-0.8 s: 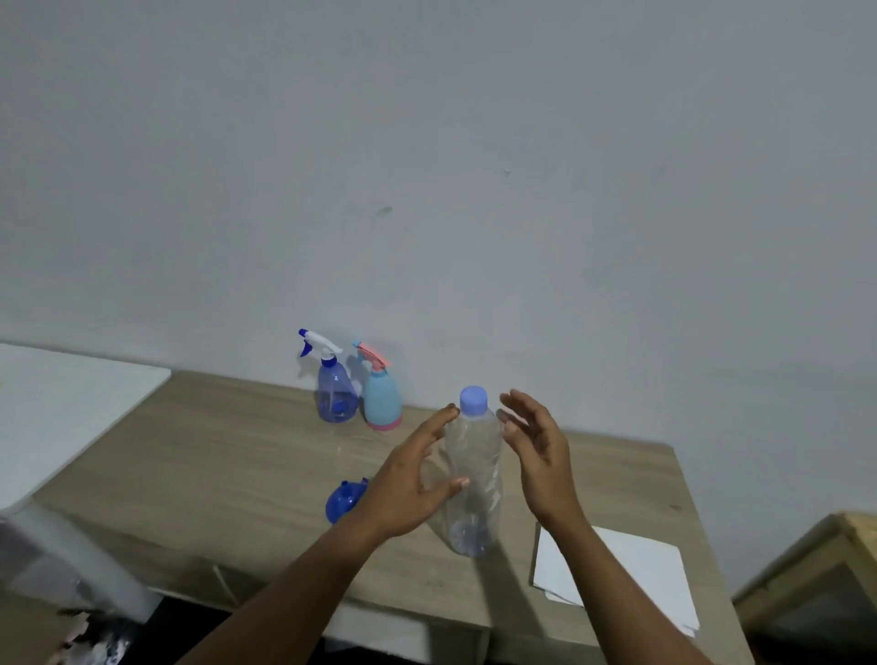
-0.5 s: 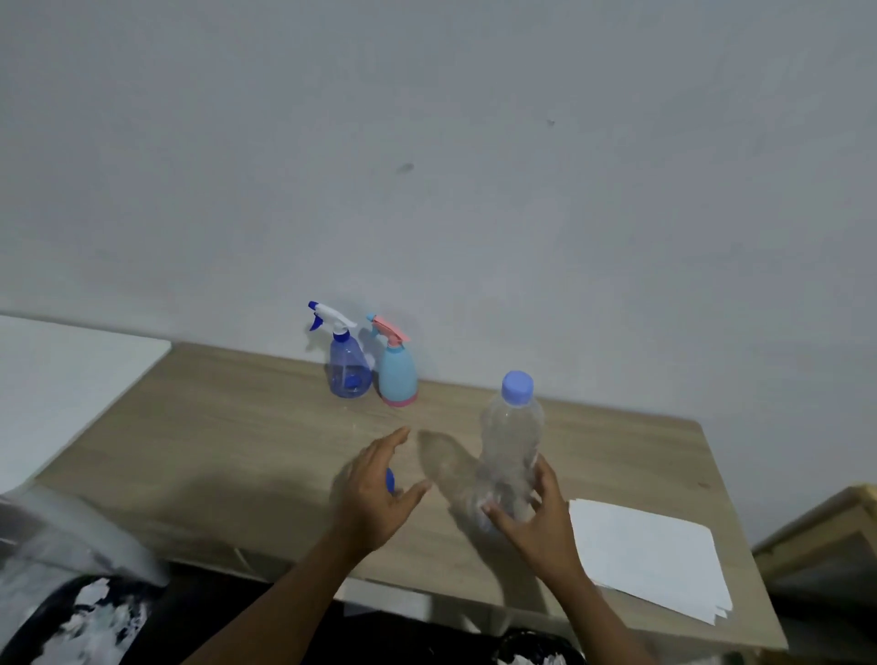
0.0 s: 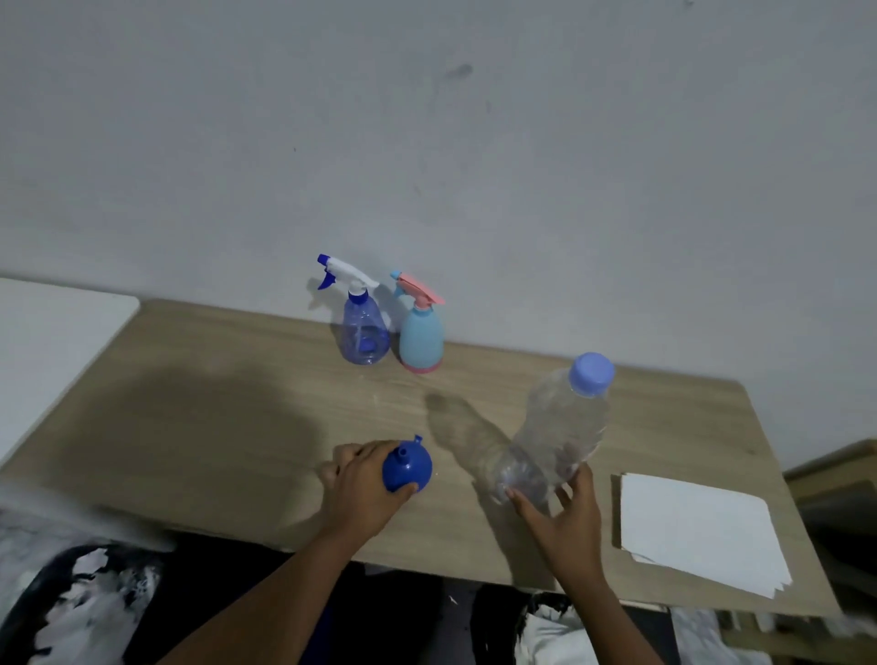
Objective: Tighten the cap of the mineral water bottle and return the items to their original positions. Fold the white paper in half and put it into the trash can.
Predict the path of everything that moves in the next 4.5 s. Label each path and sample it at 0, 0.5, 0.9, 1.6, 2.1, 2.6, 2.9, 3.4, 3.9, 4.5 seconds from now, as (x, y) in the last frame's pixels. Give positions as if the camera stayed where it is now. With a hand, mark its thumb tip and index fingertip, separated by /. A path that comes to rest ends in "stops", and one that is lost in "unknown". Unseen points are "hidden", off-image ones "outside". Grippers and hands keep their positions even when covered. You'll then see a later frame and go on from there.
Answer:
clear plastic water bottle with blue cap: (555, 432) (544, 310) (535, 291) (529, 295) stops
blue plastic funnel: (407, 466) (458, 375) (470, 362) (463, 360) stops
white paper sheet: (702, 531) (702, 531) (702, 531) (702, 531) (702, 531) (697, 531) (695, 530) (714, 524) (669, 484) (391, 443)
left hand: (417, 487)/(402, 445) (463, 389)/(452, 358) (471, 369)/(461, 348) (533, 464)/(525, 438) (629, 488)/(615, 460) (629, 498)/(632, 495) (618, 501)/(643, 499) (642, 493)/(660, 491) (598, 485)/(611, 464) (330, 460)/(334, 431)
right hand: (510, 496)/(551, 455) (497, 375)/(539, 342) (497, 355)/(535, 326) (623, 461)/(657, 432) (744, 539)/(762, 504) (753, 547)/(757, 513) (749, 543)/(748, 530) (784, 529)/(781, 525) (733, 485)/(731, 458) (442, 459)/(440, 420)

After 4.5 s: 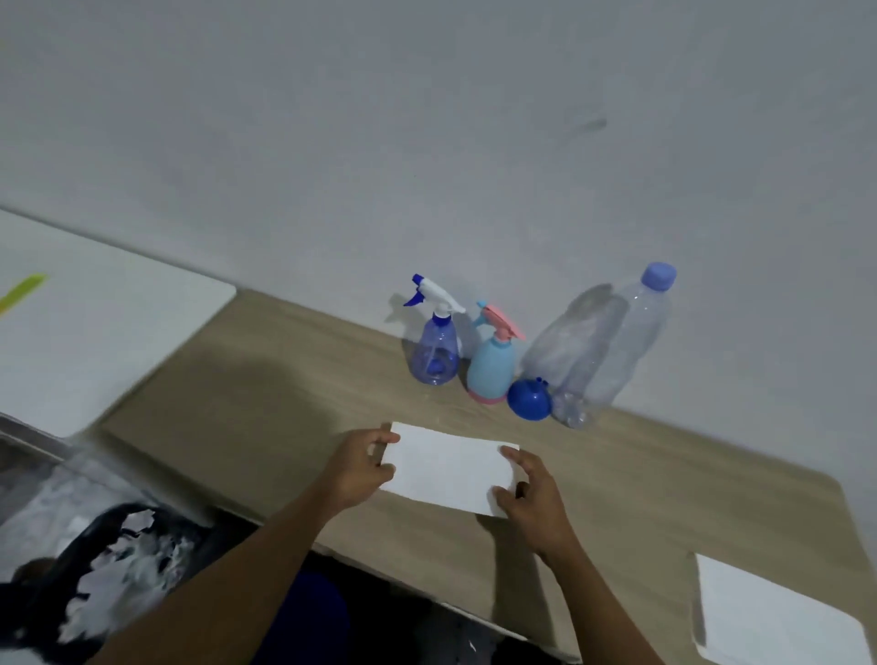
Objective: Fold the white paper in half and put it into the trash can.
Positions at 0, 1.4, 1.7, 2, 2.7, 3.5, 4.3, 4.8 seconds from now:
white paper sheet: (448, 469) (393, 412) (402, 421) (454, 443) (602, 544) (526, 581) (383, 422) (378, 432)
left hand: (387, 474)/(394, 446) (378, 424)/(373, 398) (389, 436)/(382, 406) (442, 458)/(433, 426) (588, 558)/(578, 507) (503, 599)/(500, 547) (367, 432)/(365, 399) (340, 439)/(349, 421)
right hand: (498, 497)/(501, 456) (398, 420)/(413, 391) (410, 431)/(422, 400) (465, 452)/(473, 421) (614, 561)/(621, 520) (539, 610)/(549, 562) (394, 438)/(405, 404) (428, 450)/(419, 430)

